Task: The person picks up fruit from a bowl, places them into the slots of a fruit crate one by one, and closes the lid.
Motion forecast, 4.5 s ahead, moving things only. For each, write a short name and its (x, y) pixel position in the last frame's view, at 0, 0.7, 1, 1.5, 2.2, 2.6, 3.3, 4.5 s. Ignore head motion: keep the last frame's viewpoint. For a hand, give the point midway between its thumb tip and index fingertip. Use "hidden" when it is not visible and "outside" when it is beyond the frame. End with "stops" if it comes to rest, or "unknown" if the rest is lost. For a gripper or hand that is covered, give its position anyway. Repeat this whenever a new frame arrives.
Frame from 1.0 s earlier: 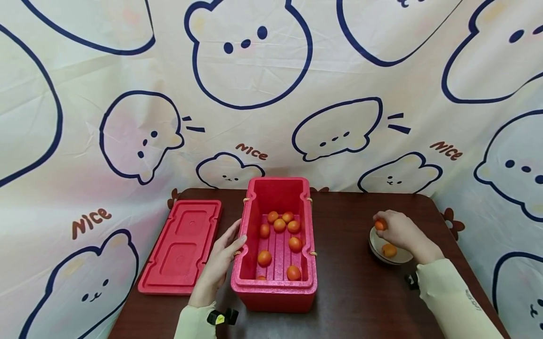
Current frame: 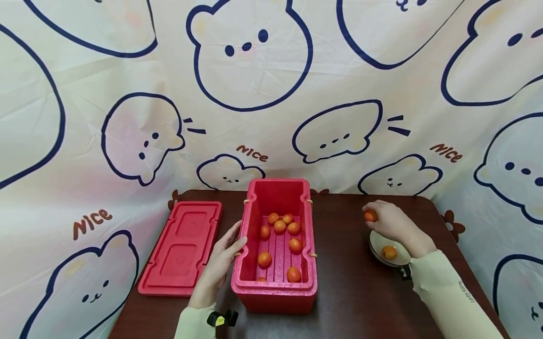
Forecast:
orange tangerine: (371, 216) (364, 212) (361, 211) (354, 209) (340, 201) (332, 200) (317, 200) (286, 212)
right hand: (360, 217) (352, 213) (347, 213) (339, 210) (324, 203) (314, 202) (299, 201) (267, 214)

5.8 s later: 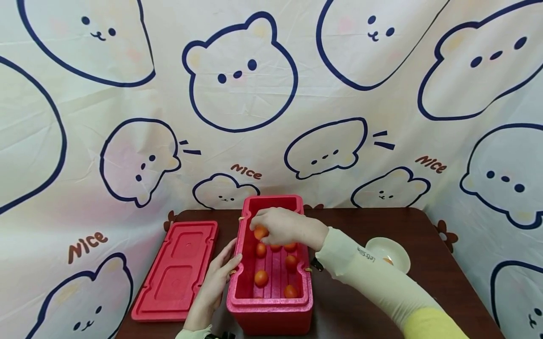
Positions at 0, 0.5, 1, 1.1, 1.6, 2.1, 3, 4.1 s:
orange tangerine: (260, 233) (271, 252) stops
yellow-orange tangerine: (388, 262) (388, 262) (388, 262) (388, 262) (388, 262) (381, 265) (381, 258) (367, 229)
right hand: (251, 238) (256, 234) (296, 212) (310, 210) (374, 232) (380, 257) (374, 260) (358, 230)

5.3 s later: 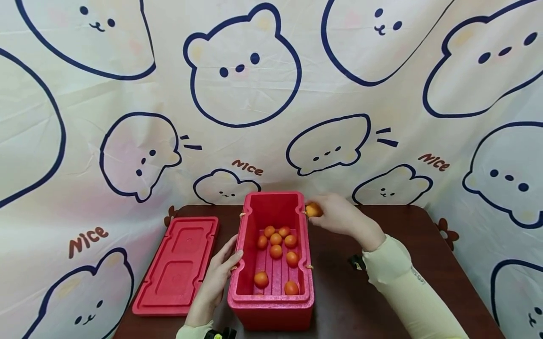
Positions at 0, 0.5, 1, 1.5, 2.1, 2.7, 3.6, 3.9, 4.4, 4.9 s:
yellow-orange tangerine: (312, 210) (287, 212) (276, 217) (266, 224) (263, 256) (260, 289) stops
left hand: (235, 242) (235, 242) (235, 241) (235, 241) (235, 241) (235, 241) (230, 239) (214, 238) (170, 247) (137, 266)
right hand: (300, 214) (277, 217) (265, 224) (256, 231) (253, 235) (258, 233) (261, 235) (252, 248) (214, 293) (186, 333)

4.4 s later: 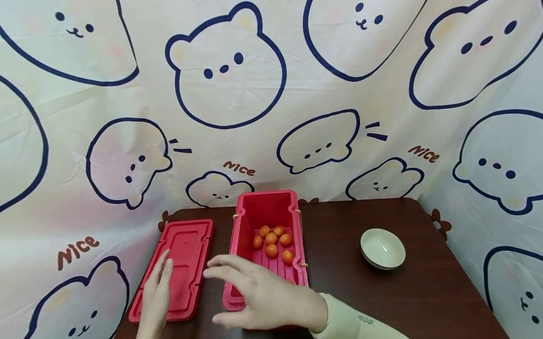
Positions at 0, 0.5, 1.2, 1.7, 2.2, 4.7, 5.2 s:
red foam crate lid: (176, 267) (176, 267) (176, 267) (176, 267) (177, 268) (162, 266) (161, 246)
left hand: (163, 252) (130, 273) (124, 286) (128, 283) (132, 287) unknown
right hand: (204, 297) (177, 338) (169, 297) (172, 309) (179, 316) (173, 315) (182, 296)

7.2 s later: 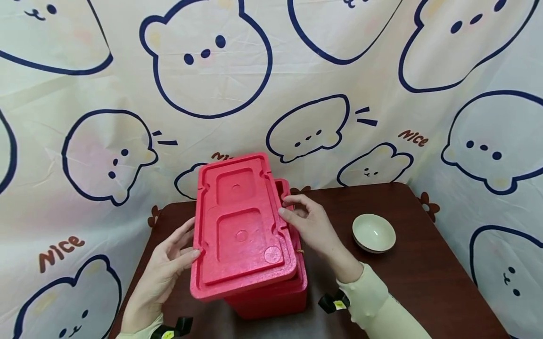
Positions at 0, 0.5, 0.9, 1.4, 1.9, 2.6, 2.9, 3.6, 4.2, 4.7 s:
red foam crate lid: (240, 217) (251, 204) (253, 197) (251, 184) (244, 157) (246, 166) (254, 193) (260, 221) (260, 226) (259, 228)
left hand: (192, 232) (204, 207) (210, 195) (209, 182) (198, 167) (199, 178) (203, 193) (217, 218) (217, 224) (215, 228)
right hand: (275, 207) (282, 191) (281, 181) (278, 168) (281, 152) (291, 163) (292, 181) (289, 213) (288, 217) (288, 219)

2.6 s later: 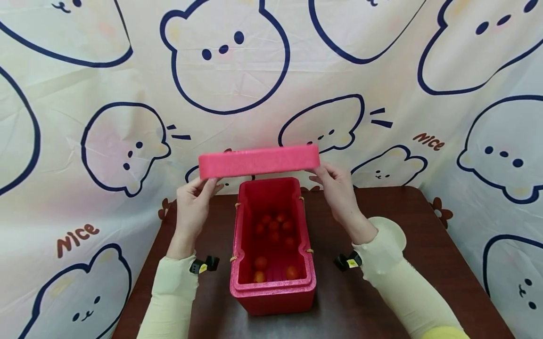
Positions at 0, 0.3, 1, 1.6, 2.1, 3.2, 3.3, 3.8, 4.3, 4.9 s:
red foam crate lid: (260, 163) (266, 191) (271, 218) (270, 224) stops
left hand: (213, 174) (217, 189) (228, 213) (228, 220) (226, 224) (227, 223) (226, 223) (225, 225) (225, 224) (229, 220)
right hand: (305, 162) (305, 181) (300, 212) (300, 216) (299, 218) (301, 218) (300, 218) (299, 220) (301, 222) (300, 216)

